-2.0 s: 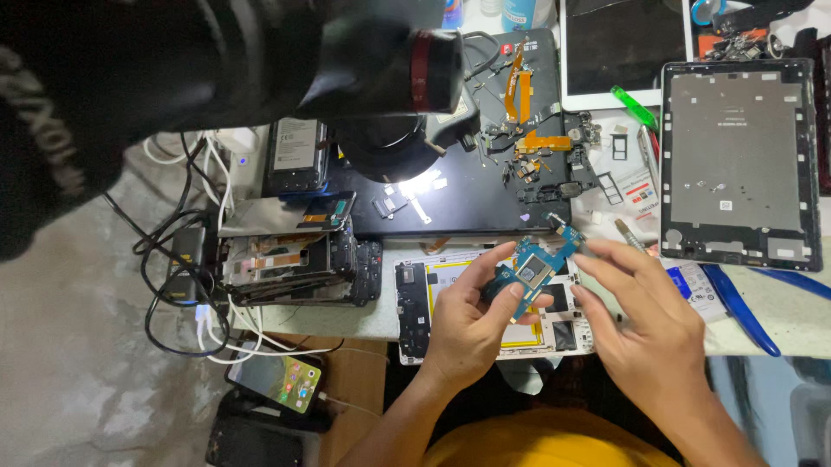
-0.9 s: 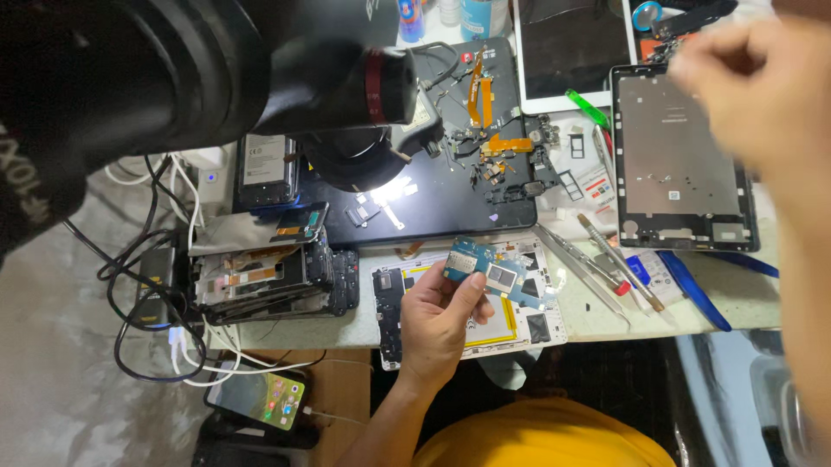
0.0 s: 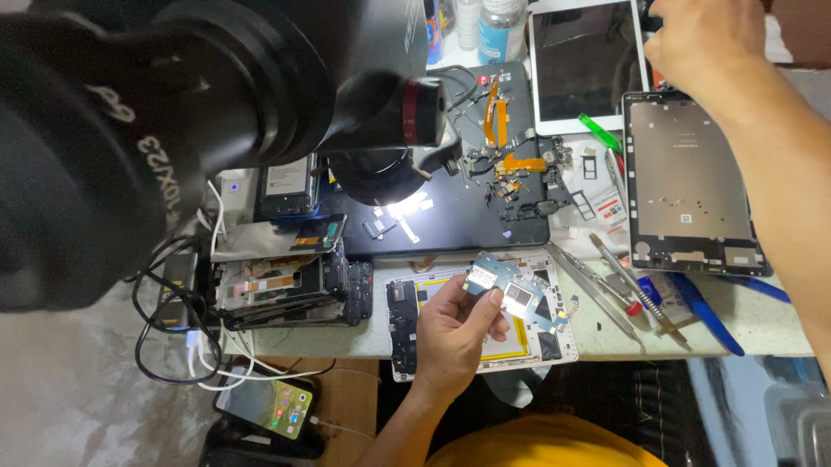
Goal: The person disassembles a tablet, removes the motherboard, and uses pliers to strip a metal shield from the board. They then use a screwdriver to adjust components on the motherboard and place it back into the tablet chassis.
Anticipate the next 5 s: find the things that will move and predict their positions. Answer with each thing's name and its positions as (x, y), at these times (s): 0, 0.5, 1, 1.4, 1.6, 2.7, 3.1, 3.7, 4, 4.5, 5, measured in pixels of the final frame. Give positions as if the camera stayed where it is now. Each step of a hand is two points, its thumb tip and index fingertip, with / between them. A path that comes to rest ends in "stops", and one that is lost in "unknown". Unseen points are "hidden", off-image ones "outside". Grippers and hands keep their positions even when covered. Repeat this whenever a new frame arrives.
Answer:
black and blue magnifying loupe: (642, 83) (603, 172) (538, 322) (534, 332) (534, 332) (533, 333) (532, 334) (533, 333) (570, 303) hidden hidden
right hand: (671, 39)/(663, 18) (695, 61)/(694, 41) (542, 344)/(553, 294) (531, 355)/(556, 307) (531, 355)/(558, 306) (525, 356)/(562, 306) (525, 356)/(562, 306) (524, 353)/(564, 304) (564, 324)/(584, 273) (696, 33)/(721, 38) (687, 43)/(702, 46)

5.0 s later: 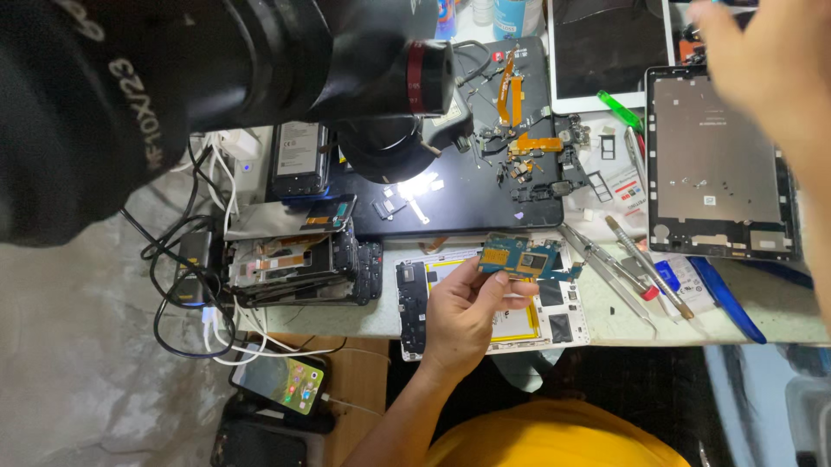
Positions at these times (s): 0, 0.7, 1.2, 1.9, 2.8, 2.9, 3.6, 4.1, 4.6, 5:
blue tablet motherboard: (526, 259) (552, 269) (527, 275) (505, 288) (520, 287) (520, 288) (519, 286) (518, 286) (517, 281) (506, 287)
gray tablet back cover: (718, 162) (718, 162) (718, 162) (718, 162) (700, 160) (700, 162) (617, 123) (570, 117) stops
green cleaning brush: (622, 112) (622, 112) (622, 112) (622, 112) (622, 112) (622, 112) (647, 131) (666, 145) (677, 158) (677, 158)
silver and black marker pen: hidden hidden hidden hidden hidden hidden (780, 76) (780, 76) (800, 85) (644, 357)
left hand: (502, 274)/(517, 260) (506, 289)/(516, 254) (521, 280)/(487, 223) (485, 292)/(471, 261) (506, 307)/(490, 278) (507, 308)/(490, 278) (507, 307)/(490, 276) (504, 308)/(487, 277) (505, 301)/(492, 273) (563, 394)/(537, 324)
right hand: (701, 16)/(717, 20) (567, 282)/(576, 231) (561, 285)/(573, 231) (688, 310)/(693, 296) (775, 211)/(780, 200) (773, 213)/(774, 198) (684, 158)/(686, 142) (689, 129)/(695, 114) (791, 109)/(795, 113) (701, 358)/(694, 321)

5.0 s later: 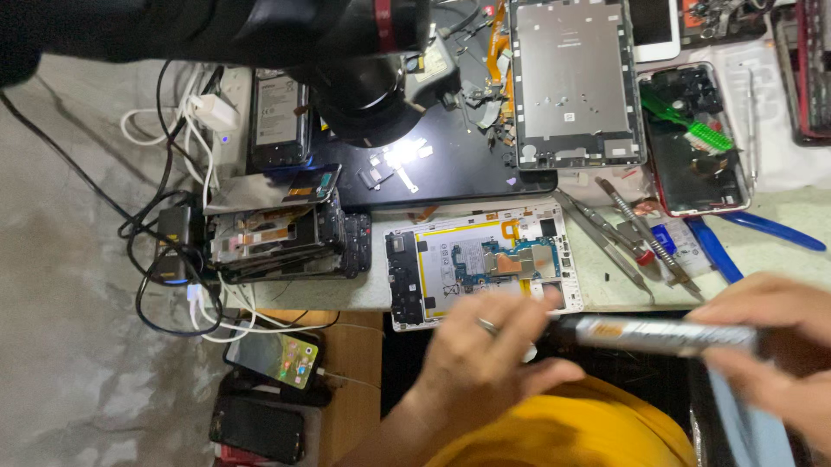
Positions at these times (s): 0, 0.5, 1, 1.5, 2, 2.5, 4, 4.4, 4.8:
blue tablet motherboard: (509, 263) (509, 263) (509, 263) (503, 263) (501, 263) (501, 264) (525, 282) (535, 303) (526, 285)
silver and black marker pen: (656, 335) (684, 417) (725, 315) (559, 292) (566, 295) (581, 302) (587, 281) (582, 284) (564, 262)
left hand: (569, 373)/(543, 302) (605, 455)/(552, 418) (497, 347)/(497, 344) (484, 287)/(473, 258) (484, 287)/(474, 259) (483, 284)/(474, 258) (514, 353)/(500, 327) (498, 303)/(491, 269) (503, 276)/(497, 241)
right hand: (712, 335)/(706, 297) (634, 421)/(628, 397) (685, 323)/(682, 299) (531, 287)/(532, 264) (537, 286)/(540, 266) (552, 294)/(554, 276) (559, 283)/(566, 249) (558, 284)/(553, 254) (540, 265)/(536, 233)

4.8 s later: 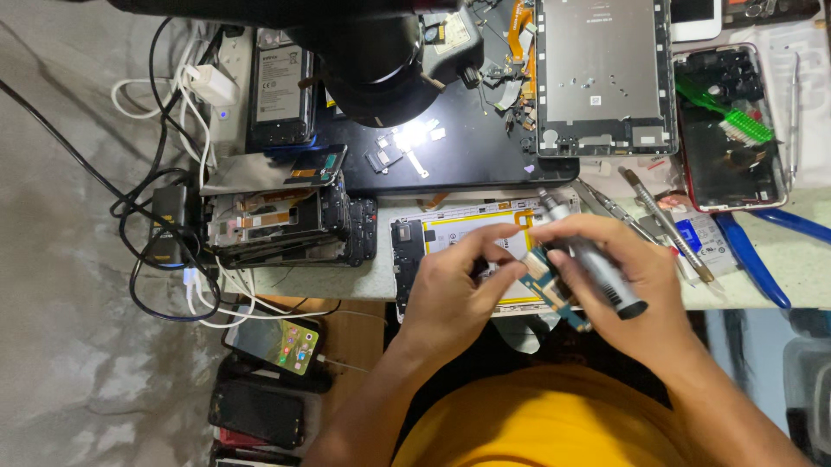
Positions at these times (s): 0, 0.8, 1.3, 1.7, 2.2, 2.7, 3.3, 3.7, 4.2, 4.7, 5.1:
blue tablet motherboard: (545, 279) (536, 256) (530, 256) (529, 256) (530, 256) (530, 255) (542, 252) (542, 252) (544, 252) (537, 256) (561, 214)
silver and black marker pen: (592, 257) (642, 280) (563, 306) (560, 307) (568, 308) (579, 307) (627, 290) (620, 318) outside (827, 77) outside
left hand: (520, 269)/(515, 231) (506, 281)/(488, 237) (506, 281)/(484, 237) (503, 283)/(484, 238) (505, 281)/(484, 240) (509, 281)/(486, 239) (583, 347)/(519, 214) (601, 365)/(555, 220) (504, 283)/(487, 228) (507, 282)/(494, 235) (526, 251)/(504, 198)
right hand: (561, 258)/(558, 224) (591, 273)/(599, 236) (535, 299)/(541, 270) (530, 301)/(537, 272) (537, 300)/(544, 271) (551, 297)/(561, 273) (593, 301)/(592, 283) (568, 333)/(567, 310) (819, 83)/outside (793, 115)/(826, 92) (616, 235)/(637, 181)

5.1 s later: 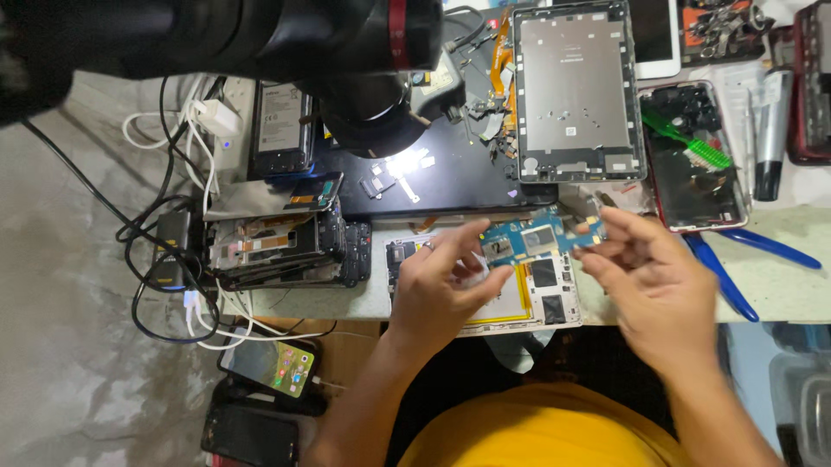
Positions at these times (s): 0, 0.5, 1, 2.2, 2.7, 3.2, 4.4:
blue tablet motherboard: (539, 239) (532, 227) (521, 234) (525, 227) (529, 222) (515, 234) (523, 234)
blue-handled cutting pliers: (734, 258) (734, 258) (734, 258) (734, 258) (734, 258) (730, 247) (785, 285)
left hand: (507, 274)/(486, 224) (507, 259)/(488, 223) (498, 247)/(488, 234) (489, 240)/(504, 217) (511, 227)/(537, 205) (506, 241)/(512, 195) (514, 247)/(513, 192)
right hand: (589, 258)/(606, 208) (575, 234)/(589, 197) (579, 232)/(588, 228) (580, 247)/(567, 253) (569, 256)/(559, 260) (725, 267)/(736, 256) (801, 274)/(775, 287)

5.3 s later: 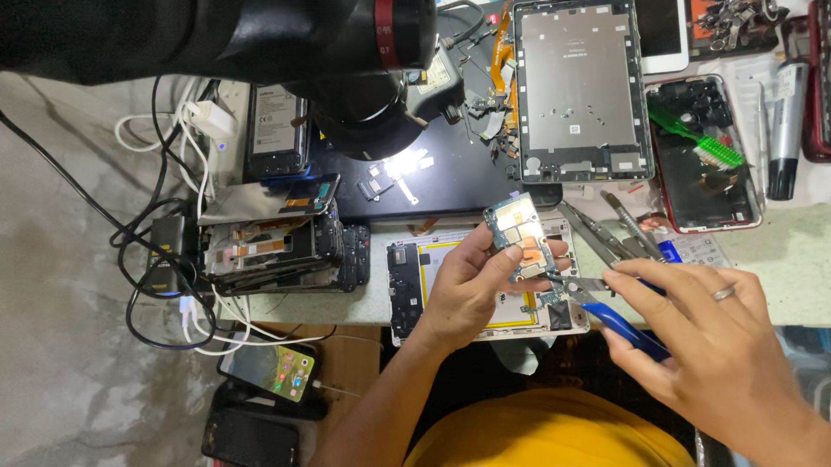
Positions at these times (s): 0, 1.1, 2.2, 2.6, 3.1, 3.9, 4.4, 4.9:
blue-handled cutting pliers: (621, 309) (612, 286) (603, 292) (603, 295) (606, 296) (608, 300) (609, 295) (621, 290)
left hand: (515, 247)/(537, 225) (526, 252)/(544, 230) (527, 251)/(549, 235) (525, 252)/(546, 239) (527, 252)/(546, 242) (528, 251)/(550, 237) (528, 252)/(548, 238) (526, 242)/(548, 222)
right hand: (616, 339)/(618, 273) (636, 323)/(600, 264) (619, 321)/(598, 267) (615, 322)/(597, 270) (613, 327)/(597, 274) (612, 326)/(600, 273) (616, 326)/(597, 273) (626, 316)/(616, 265)

